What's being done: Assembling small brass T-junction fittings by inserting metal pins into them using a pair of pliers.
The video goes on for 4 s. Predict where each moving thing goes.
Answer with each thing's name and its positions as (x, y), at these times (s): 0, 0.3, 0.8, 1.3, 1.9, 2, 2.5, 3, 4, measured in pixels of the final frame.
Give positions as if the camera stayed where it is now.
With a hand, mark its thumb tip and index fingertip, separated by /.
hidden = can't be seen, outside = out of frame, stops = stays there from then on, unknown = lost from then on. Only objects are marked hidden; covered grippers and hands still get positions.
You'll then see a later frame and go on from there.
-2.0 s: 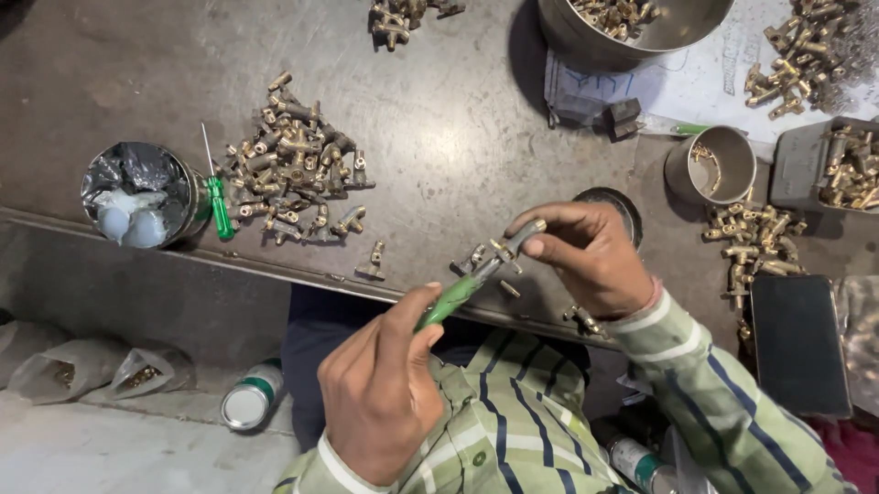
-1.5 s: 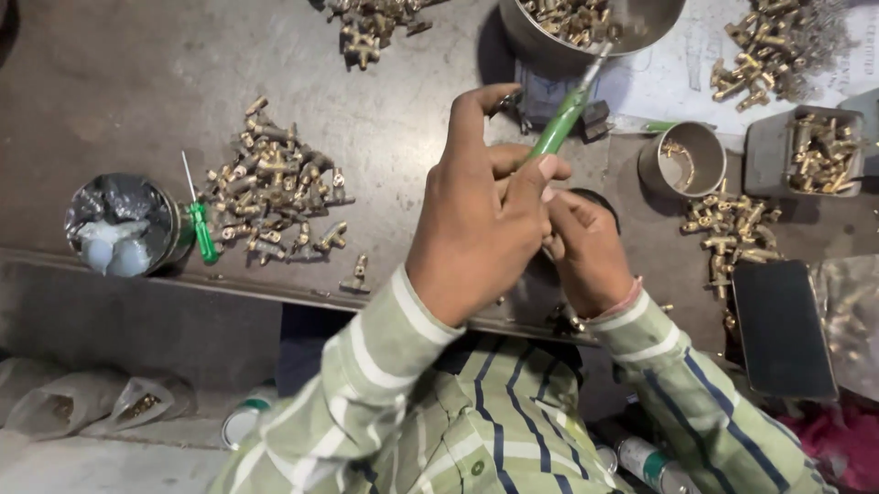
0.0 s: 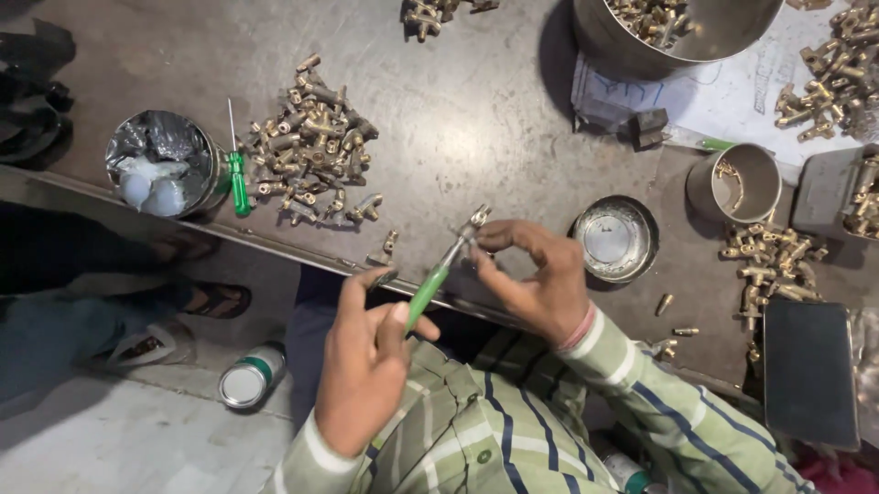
green-handled tool: (429, 288) (396, 325) (389, 328) (455, 288) (571, 340) (575, 348) (577, 357) (535, 323) (480, 285)
brass T-fitting: (472, 224) (422, 265) (430, 279) hidden hidden hidden hidden hidden (573, 235)
left hand: (398, 310)/(391, 274) (378, 345)/(374, 319) (376, 343)/(360, 310) (447, 313)/(406, 252) (473, 321)/(472, 236) (477, 317)/(489, 231) (439, 300)/(493, 229) (468, 316)/(467, 230) (449, 303)/(441, 255)
right hand: (483, 255)/(489, 242) (442, 296)/(449, 281) (468, 264)/(461, 229) (542, 223)/(518, 226) (543, 282)/(517, 256) (540, 288)/(511, 262) (543, 286)/(503, 266) (523, 262)/(491, 249) (576, 242)/(552, 203)

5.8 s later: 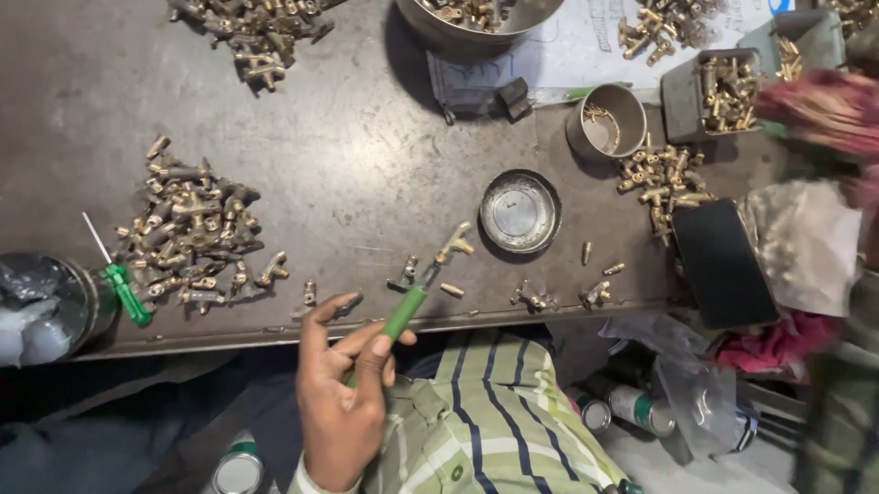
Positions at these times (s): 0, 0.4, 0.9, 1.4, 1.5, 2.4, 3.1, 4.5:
green-handled tool: (404, 313) (406, 325) (371, 332) (349, 313) (355, 316) (342, 300) (364, 303) (408, 174)
brass T-fitting: (455, 243) (435, 289) (415, 265) (391, 235) (400, 239) (396, 231) (409, 228) (453, 103)
pink and green rag: (824, 113) (233, 210) hidden hidden hidden hidden hidden hidden
left hand: (382, 338)/(356, 300) (382, 357)/(356, 318) (358, 355)/(338, 327) (323, 334)/(287, 296) (331, 342)/(295, 303) (318, 340)/(302, 300) (346, 326)/(325, 289) (397, 218)/(358, 144)
right hand: (845, 144)/(853, 103) (274, 207)/(240, 150) (219, 275)/(200, 216) (397, 242)/(372, 213) (401, 236)/(364, 212) (407, 216)/(390, 207) (423, 218)/(406, 211) (493, 155)/(445, 165)

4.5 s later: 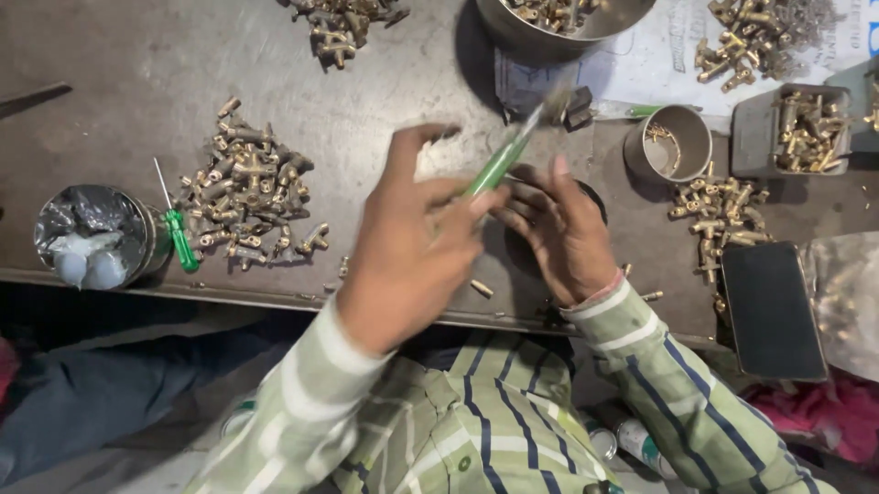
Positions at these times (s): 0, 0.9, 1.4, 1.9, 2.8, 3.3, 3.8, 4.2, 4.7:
green-handled tool: (494, 167) (269, 354) (380, 307) (333, 375) (339, 350) (384, 331) (354, 382) (383, 353) (385, 343)
brass T-fitting: (315, 240) (302, 253) (422, 239) (364, 323) (395, 227) stops
brass T-fitting: (445, 262) (445, 262) (445, 262) (445, 262) (438, 275) (441, 283) (414, 322) (452, 307) (451, 297)
left hand: (475, 208)/(451, 131) (261, 385)/(224, 361) (356, 328)/(334, 282) (317, 398)/(298, 364) (335, 356)/(300, 320) (375, 355)/(358, 308) (350, 389)/(325, 351) (376, 366)/(356, 329) (377, 358)/(357, 326)
right hand: (565, 164)/(512, 167) (319, 255)/(302, 236) (450, 252)/(416, 233) (425, 246)/(409, 225) (459, 286)/(429, 263) (445, 290)/(428, 278) (450, 313)/(429, 278) (464, 312)/(448, 294) (463, 309)/(447, 283)

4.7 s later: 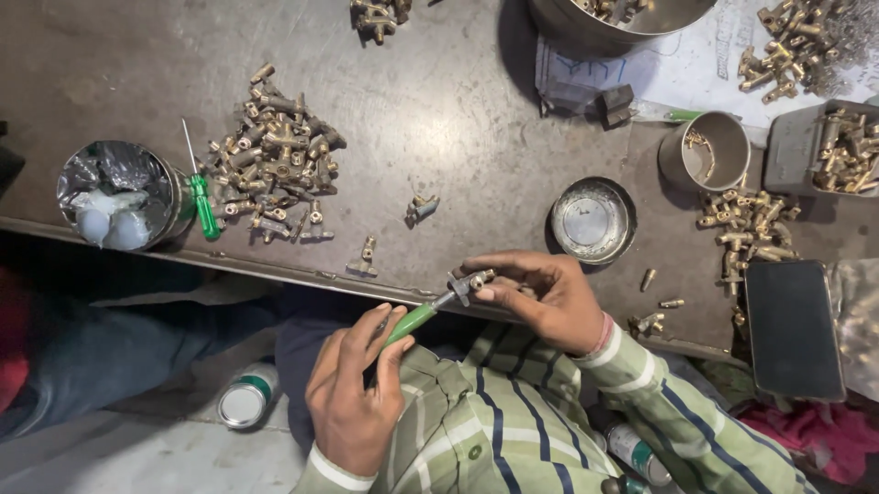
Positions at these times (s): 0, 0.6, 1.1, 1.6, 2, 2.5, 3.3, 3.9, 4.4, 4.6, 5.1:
green-handled tool: (408, 324) (419, 321) (480, 316) (575, 355) (583, 357) (568, 342) (448, 277) (425, 276) (418, 272) (413, 277) (421, 282)
brass T-fitting: (470, 284) (477, 261) hidden hidden hidden hidden (514, 226) (497, 225) (483, 225) (482, 223) (484, 233)
left hand: (398, 339)/(382, 304) (409, 333)/(392, 293) (458, 315)/(421, 259) (456, 315)/(466, 243) (446, 312)/(464, 243) (442, 322)/(475, 258) (411, 309)/(422, 266) (396, 306)/(387, 269) (385, 307)/(382, 278) (379, 313)/(378, 273) (387, 323)/(376, 293)
right hand: (486, 295)/(471, 268) (478, 264)/(468, 244) (495, 267)/(470, 253) (523, 298)/(497, 267) (532, 294)/(498, 268) (528, 275)/(489, 252) (540, 217)/(512, 193) (521, 207)/(509, 239) (506, 213)/(491, 224) (504, 207)/(499, 234) (499, 216)/(487, 212)

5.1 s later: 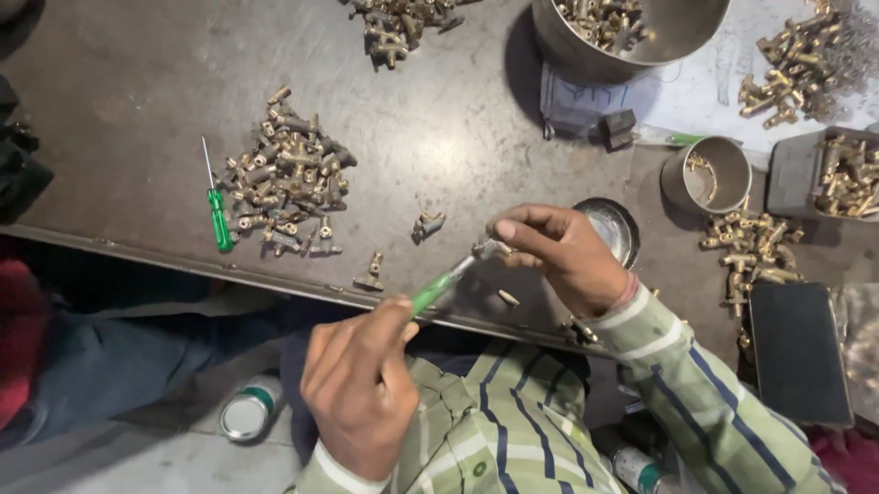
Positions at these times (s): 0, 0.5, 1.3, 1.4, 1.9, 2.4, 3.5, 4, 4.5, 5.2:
green-handled tool: (430, 292) (440, 297) (454, 304) (454, 283) (448, 287) (445, 289) (561, 121) (344, 302) (327, 305) (440, 299)
brass T-fitting: (492, 247) (503, 233) (511, 237) (505, 233) (506, 242) (503, 238) (670, 21) hidden hidden hidden
brass T-fitting: hidden hidden hidden hidden hidden hidden hidden hidden (387, 150) (488, 260)
left hand: (396, 331)/(387, 301) (431, 306)/(420, 278) (439, 324)/(440, 290) (432, 319)/(424, 285) (421, 322)/(420, 291) (424, 320)/(411, 296) (542, 161)/(516, 84) (338, 330)/(309, 297) (322, 325)/(291, 297) (398, 368)/(422, 296)
right hand: (507, 231)/(495, 227) (518, 232)/(503, 223) (529, 241)/(512, 220) (523, 237)/(506, 219) (521, 240)/(507, 234) (518, 243)/(499, 223) (548, 213)/(525, 208) (398, 173)/(401, 164) (406, 144)/(402, 131) (496, 271)/(473, 254)

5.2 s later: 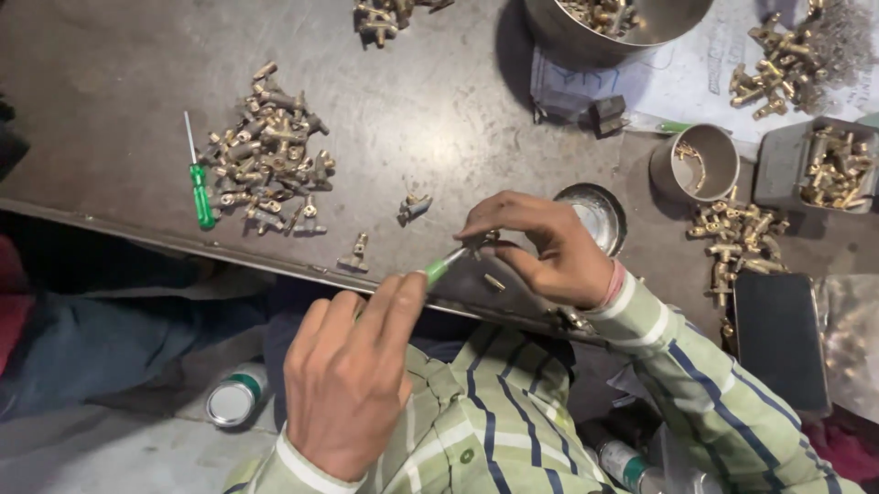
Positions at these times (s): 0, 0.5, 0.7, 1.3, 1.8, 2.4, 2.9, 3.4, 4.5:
green-handled tool: (431, 274) (344, 373) (333, 346) (442, 302) (572, 351) (586, 355) (448, 264) (466, 263) (429, 298)
brass T-fitting: (481, 239) (402, 301) (373, 286) (506, 281) (570, 288) (583, 292) (517, 246) (515, 228) (509, 236)
left hand: (386, 343)/(413, 270) (343, 381)/(320, 353) (323, 366)/(314, 340) (427, 307)/(407, 259) (433, 318)/(438, 240) (415, 300)/(477, 240) (442, 293)/(417, 253) (427, 294)/(428, 261) (401, 313)/(392, 270)
right hand: (488, 251)/(466, 233) (430, 285)/(409, 254) (432, 250)/(422, 230) (509, 235)/(474, 231) (521, 287)/(496, 255) (529, 287)/(498, 264) (477, 239)/(463, 223) (536, 208)/(504, 186) (525, 234)/(511, 224)

